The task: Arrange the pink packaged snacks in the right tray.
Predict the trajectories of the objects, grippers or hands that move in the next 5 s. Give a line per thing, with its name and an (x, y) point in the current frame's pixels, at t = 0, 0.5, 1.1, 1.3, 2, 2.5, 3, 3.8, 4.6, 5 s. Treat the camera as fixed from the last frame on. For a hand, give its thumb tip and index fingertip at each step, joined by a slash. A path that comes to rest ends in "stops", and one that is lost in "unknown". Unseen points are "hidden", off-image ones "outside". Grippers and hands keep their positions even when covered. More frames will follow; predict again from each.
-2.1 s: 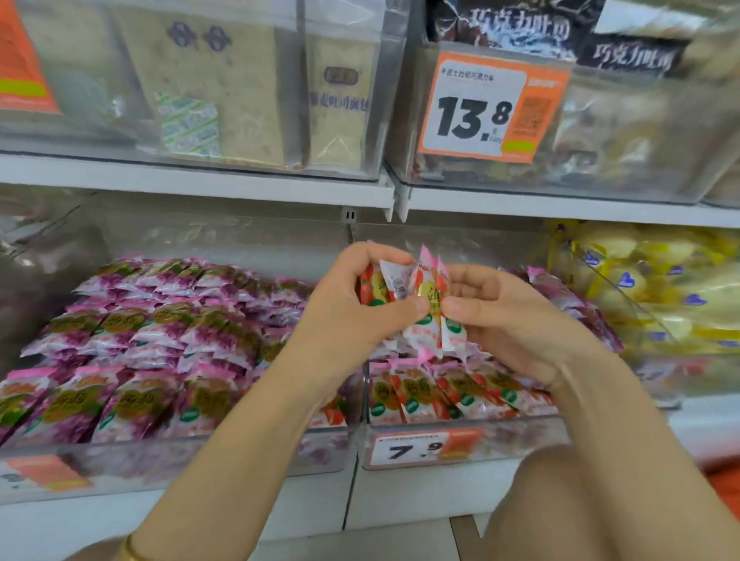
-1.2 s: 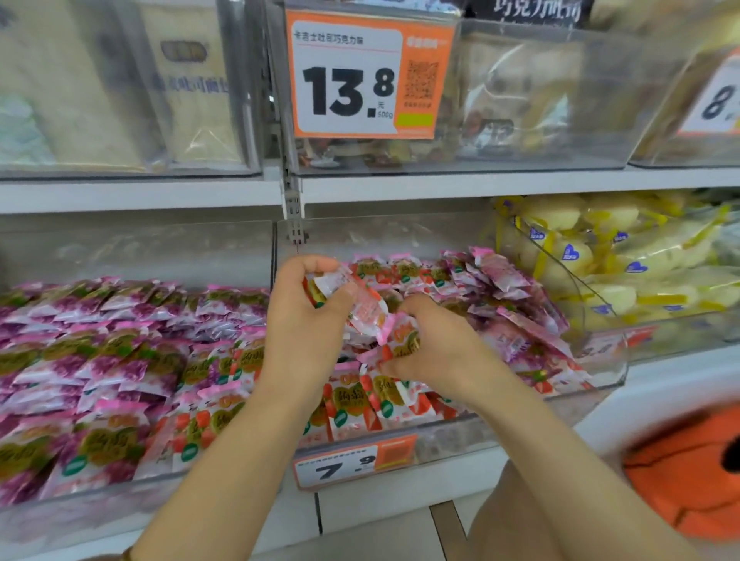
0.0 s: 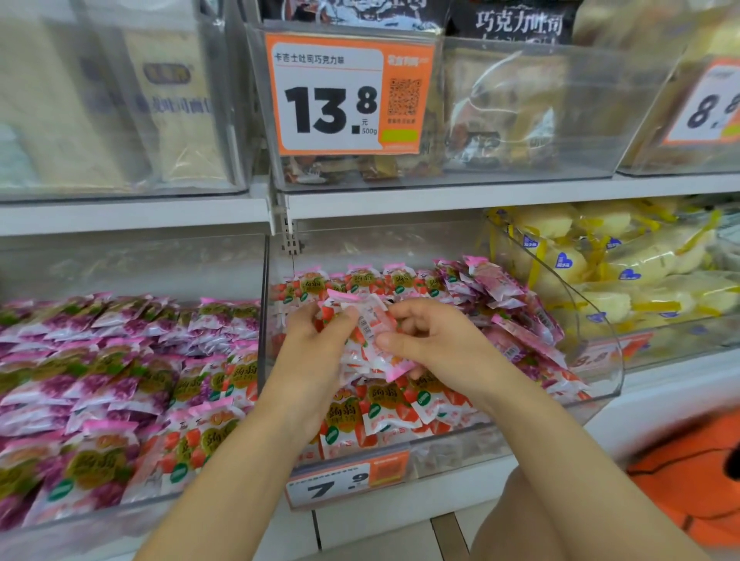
pink strawberry jelly packet: (376, 335) (404, 319) (390, 318) (381, 272) hidden hidden hidden hidden hidden hidden
pink strawberry jelly packet: (335, 315) (360, 328) (339, 320) (342, 328) (334, 321) (337, 311) (323, 268) (293, 284) hidden hidden
left hand: (356, 303)/(337, 296) (361, 331)/(343, 289) (379, 309)/(324, 278) (362, 312)/(327, 298) (351, 318)/(313, 287) (353, 315)/(346, 296) (350, 316)/(321, 290) (350, 333)/(337, 302) (258, 367)/(245, 340) (259, 370)/(243, 333)
right hand: (372, 335)/(371, 318) (412, 319)/(397, 309) (372, 324)/(388, 281) (374, 274)/(396, 236) (341, 270)/(368, 250) (351, 286)/(350, 301) (319, 255)/(326, 253) (322, 262)/(302, 256) (254, 313)/(237, 286) (258, 310)/(245, 282)

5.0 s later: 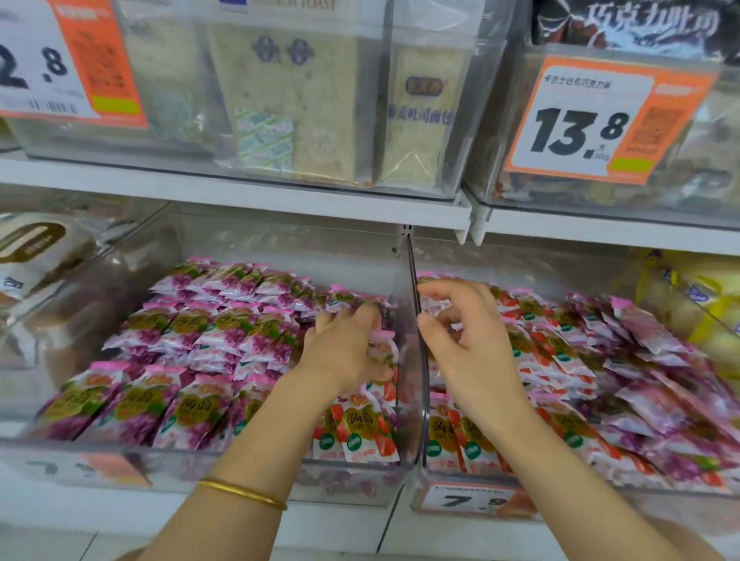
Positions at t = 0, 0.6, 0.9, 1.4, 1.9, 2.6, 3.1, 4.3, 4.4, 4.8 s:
bunch of strawberry jelly packets: (382, 364) (354, 414) (361, 418) (339, 334) (395, 334) (429, 327) (448, 314) (455, 319) stops
pink strawberry jelly packet: hidden hidden hidden (316, 428) (316, 428) (327, 417) (410, 355) (411, 341) stops
left hand: (389, 364)/(377, 326) (369, 404)/(361, 367) (376, 418)/(375, 381) (343, 317)/(337, 294) (376, 296)/(381, 282) (337, 388)/(340, 375) (400, 331)/(380, 312) (312, 434)/(316, 401) (309, 427)/(320, 398) (325, 422)/(326, 396)
right hand: (419, 310)/(413, 281) (411, 310)/(411, 279) (408, 309)/(409, 279) (405, 311)/(396, 290) (389, 340)/(396, 297) (427, 335)/(426, 293) (442, 330)/(435, 301) (445, 322)/(444, 302) stops

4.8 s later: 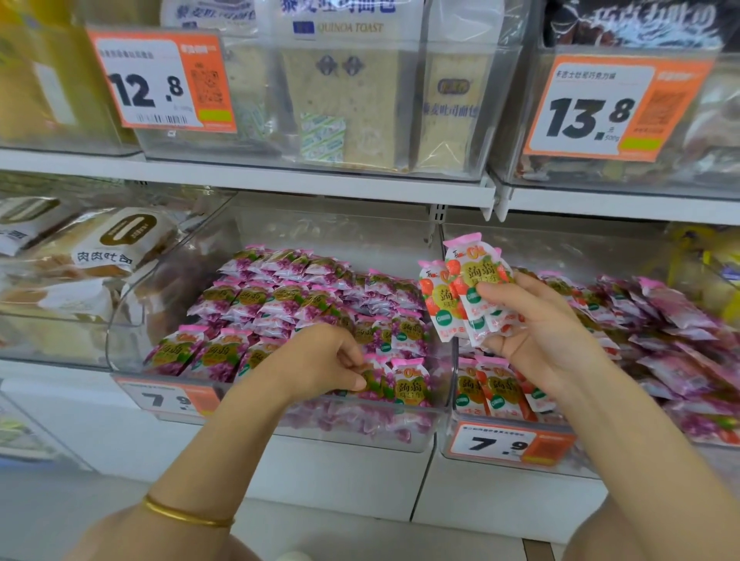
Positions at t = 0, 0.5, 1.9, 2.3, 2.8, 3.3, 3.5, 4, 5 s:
bunch of strawberry jelly packets: (481, 286) (577, 294) (516, 282) (541, 288) (552, 309) (590, 289) (513, 291) (493, 317) hidden
pink strawberry jelly packet: (441, 301) (536, 301) (507, 307) hidden hidden hidden hidden hidden hidden
left hand: (367, 377)/(368, 358) (450, 277)/(455, 258) (459, 274)/(474, 257) (462, 274)/(475, 256) (476, 280)/(487, 261) (469, 280)/(483, 263) (464, 281)/(478, 262) (459, 283)/(476, 264) (612, 321)/(636, 310)
right hand: (471, 287)/(470, 272) (563, 289)/(576, 276) (507, 284)/(528, 284) (533, 291)/(546, 293) (535, 300)/(575, 282) (592, 278)/(599, 270) (516, 282)/(523, 275) (481, 319)/(477, 300) (649, 373)/(645, 327)

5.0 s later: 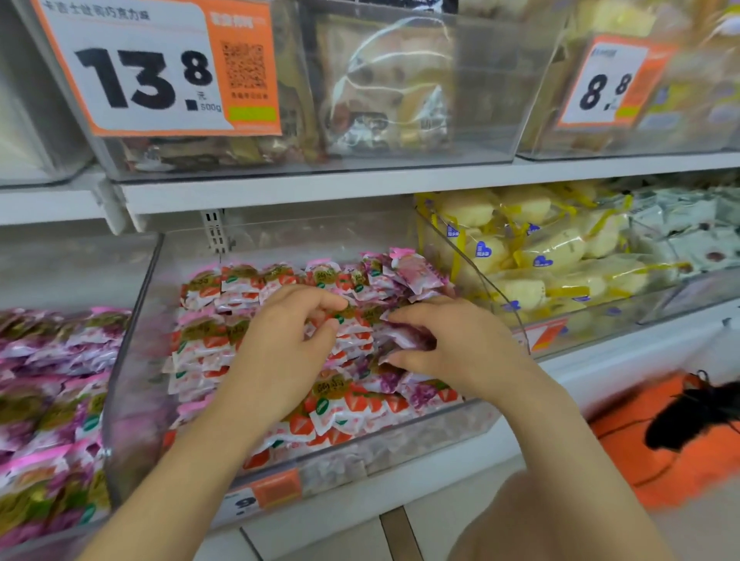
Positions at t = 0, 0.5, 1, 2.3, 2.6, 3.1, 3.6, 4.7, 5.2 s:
pink grape jelly packet: (405, 338) (395, 354) (342, 309) outside outside outside (41, 402) hidden hidden
pink grape jelly packet: hidden hidden hidden outside outside outside outside (36, 380) (39, 403)
left hand: (334, 315)/(353, 297) (342, 312)/(361, 294) (316, 266)/(382, 299) outside outside outside outside outside outside
right hand: (380, 357)/(380, 307) (375, 360)/(378, 337) (345, 306)/(333, 286) outside outside (23, 367)/(17, 363) (82, 373)/(116, 322) (50, 370)/(84, 335) (47, 394)/(92, 368)

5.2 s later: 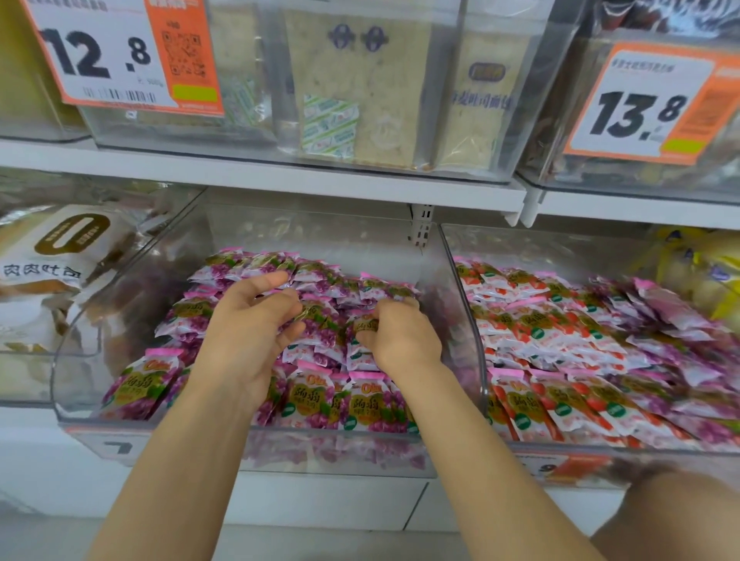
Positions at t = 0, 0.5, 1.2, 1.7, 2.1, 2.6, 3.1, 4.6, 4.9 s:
pink grape jelly packet: hidden hidden hidden (651, 393) (665, 372) (626, 356) (610, 336) (493, 308) (290, 283)
pink grape jelly packets: hidden hidden hidden hidden hidden (704, 364) (652, 336) (571, 318) (431, 289)
left hand: (294, 291)/(288, 271) (319, 284)/(315, 265) (592, 322)/(608, 311) (644, 358)/(650, 352) (634, 343)/(637, 348) (686, 354)/(641, 345) (640, 329)/(611, 316) (523, 317)/(522, 290) (309, 282)/(323, 278)
right hand: (361, 331)/(380, 319) (396, 302)/(374, 276) (695, 339)/(675, 332) (639, 417)/(612, 363) (686, 357)/(672, 356) (703, 330)/(684, 306) (673, 418)/(660, 385) (529, 296)/(550, 309) (411, 267)/(429, 291)

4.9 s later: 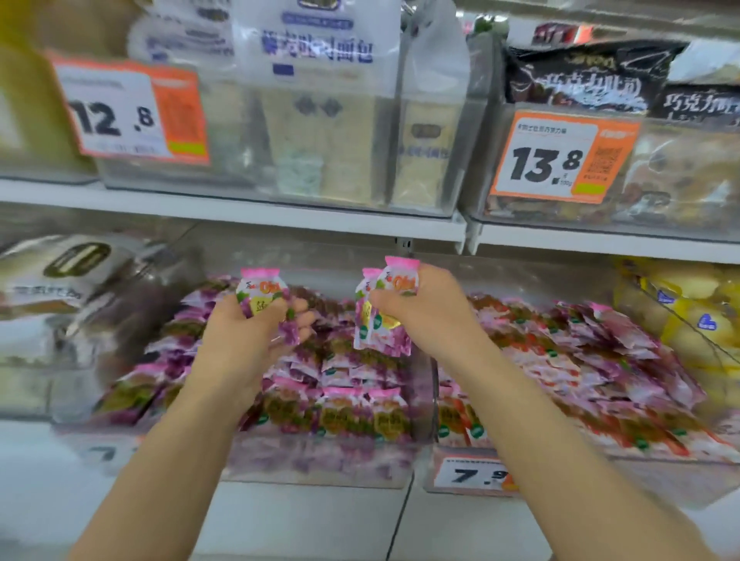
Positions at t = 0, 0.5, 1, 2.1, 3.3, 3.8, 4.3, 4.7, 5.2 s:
pink grape jelly packet: (266, 303) (268, 295) (279, 291) (335, 353) hidden hidden hidden hidden hidden
pink grape jelly packets: (387, 308) (344, 293) (348, 311) hidden hidden hidden hidden hidden hidden
bunch of grape jelly packets: (622, 332) (622, 332) (622, 332) (622, 332) (563, 310) (577, 286) (500, 308) (487, 296) (485, 316)
pink grape jelly packet: hidden hidden hidden hidden hidden hidden (555, 349) (539, 335) (590, 312)
left hand: (283, 302)/(295, 299) (281, 290)/(283, 284) (297, 288)/(282, 280) (302, 305)/(297, 285) (555, 322)/(565, 311) (546, 324)/(554, 314) (540, 303)/(498, 276) (527, 302)/(517, 282) (509, 310)/(494, 306)
right hand: (371, 288)/(389, 310) (332, 287)/(345, 287) (359, 281)/(348, 277) (329, 339)/(349, 334) (551, 327)/(576, 307) (598, 290)/(602, 290) (539, 332)/(537, 270) (525, 319)/(536, 294) (575, 297)/(578, 299)

